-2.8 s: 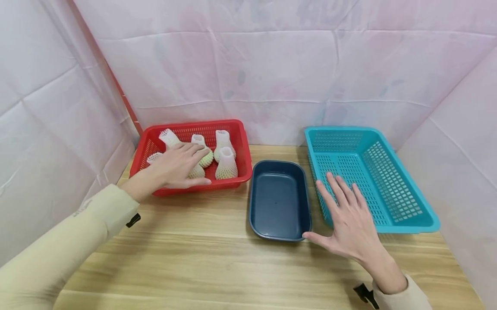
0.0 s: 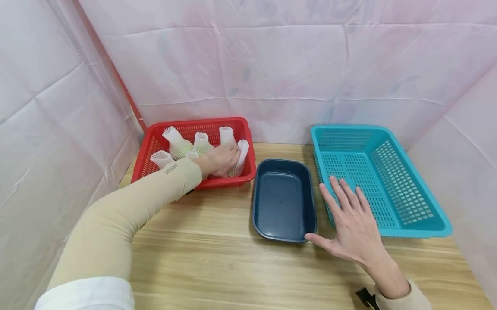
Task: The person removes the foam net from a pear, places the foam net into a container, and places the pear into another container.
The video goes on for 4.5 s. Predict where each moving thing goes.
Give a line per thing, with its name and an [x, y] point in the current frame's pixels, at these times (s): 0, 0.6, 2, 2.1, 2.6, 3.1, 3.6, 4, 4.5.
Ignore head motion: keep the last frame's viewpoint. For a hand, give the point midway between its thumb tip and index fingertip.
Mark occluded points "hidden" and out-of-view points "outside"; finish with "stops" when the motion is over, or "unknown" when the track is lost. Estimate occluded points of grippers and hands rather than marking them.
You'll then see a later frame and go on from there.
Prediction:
green pear: [234, 170] [234, 170] [228, 156] [228, 159] [245, 178] [253, 201] [259, 212] [265, 218] [268, 221]
white foam net: [239, 159] [239, 159] [227, 143] [228, 146] [242, 168] [250, 192] [256, 203] [263, 209] [266, 212]
left hand: [241, 166] [238, 166] [232, 155] [232, 157] [247, 178] [257, 201] [264, 210] [268, 217] [271, 220]
right hand: [325, 212] [326, 212] [318, 203] [317, 202] [308, 199] [299, 200] [285, 207] [277, 212] [272, 217]

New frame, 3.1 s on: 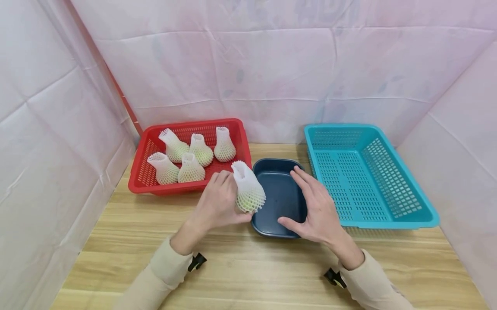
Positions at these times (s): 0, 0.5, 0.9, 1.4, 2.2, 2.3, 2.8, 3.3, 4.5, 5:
green pear: [250, 198] [256, 208] [262, 214] [265, 216] [275, 210] [276, 210] [280, 211] [277, 210] [273, 212] [271, 210]
white foam net: [248, 188] [254, 198] [260, 204] [263, 206] [264, 209] stops
left hand: [254, 199] [261, 207] [265, 214] [268, 217] [263, 218] [258, 218] [263, 217] [268, 214] [265, 216] [262, 214]
right hand: [294, 196] [281, 203] [273, 209] [269, 213] [278, 212] [280, 212] [284, 211] [284, 211] [278, 212] [277, 213]

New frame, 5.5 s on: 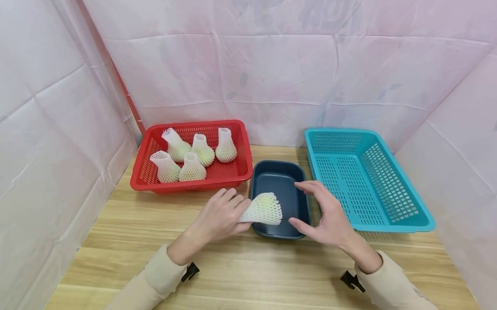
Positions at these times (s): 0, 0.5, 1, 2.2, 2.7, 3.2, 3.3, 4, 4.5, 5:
green pear: [267, 208] [268, 210] [269, 213] [271, 216] [272, 216] [277, 214] [278, 214] [291, 211] [301, 210] [305, 212]
left hand: [258, 214] [258, 216] [260, 218] [264, 221] [265, 222] [263, 222] [262, 221] [256, 218] [248, 211] [255, 202]
right hand: [301, 204] [298, 211] [290, 217] [282, 220] [281, 221] [289, 218] [290, 218] [301, 215] [313, 214] [320, 217]

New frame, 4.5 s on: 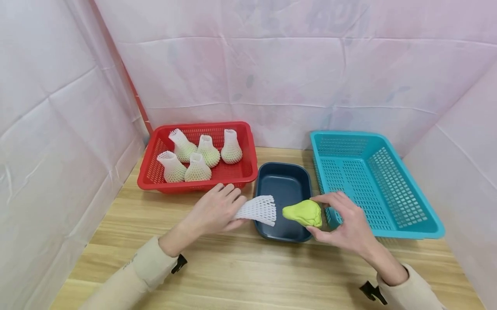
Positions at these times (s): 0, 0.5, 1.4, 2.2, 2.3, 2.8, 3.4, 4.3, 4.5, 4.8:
green pear: [305, 213] [310, 214] [315, 213] [315, 210] [316, 210] [318, 210] [319, 209] [328, 200] [333, 195] [343, 182]
white foam net: [257, 209] [263, 203] [289, 188] [292, 184] [290, 186] [286, 198] stops
left hand: [252, 213] [259, 203] [288, 189] [293, 185] [293, 185] [291, 190] [274, 196] [253, 202] [251, 203] [249, 206]
right hand: [318, 216] [325, 220] [331, 218] [331, 216] [332, 215] [334, 215] [335, 215] [343, 204] [350, 200] [359, 188]

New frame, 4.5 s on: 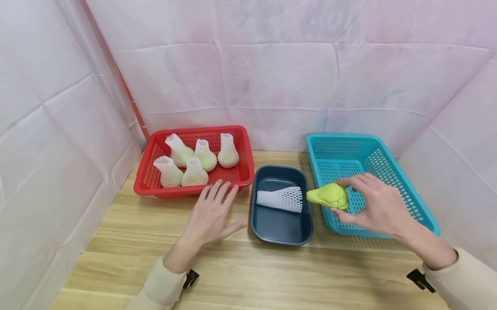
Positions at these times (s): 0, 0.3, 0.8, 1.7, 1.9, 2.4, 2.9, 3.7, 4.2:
green pear: [330, 196] [339, 184] [352, 167] [343, 160] [341, 161] [336, 163] [331, 164] [330, 160] [330, 160]
right hand: [346, 201] [356, 190] [368, 172] [355, 163] [352, 163] [347, 164] [342, 166] [346, 160] [348, 158]

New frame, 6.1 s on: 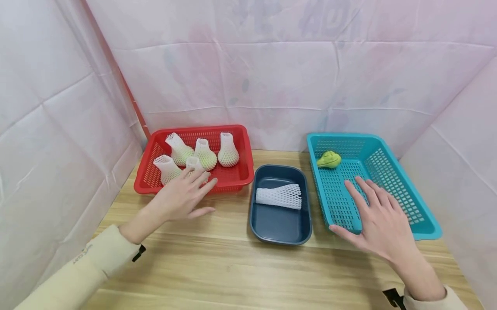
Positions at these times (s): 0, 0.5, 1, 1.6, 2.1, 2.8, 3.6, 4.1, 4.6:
pear wrapped in white foam net: [193, 167] [193, 167] [193, 167] [193, 167] [193, 167] [200, 172] [207, 175] [208, 175] [204, 173]
left hand: [221, 197] [211, 182] [203, 172] [193, 166] [194, 172] [202, 174] [205, 175] stops
right hand: [349, 206] [346, 217] [346, 222] [344, 224] [342, 224] [335, 227] [339, 226] [338, 226] [336, 223]

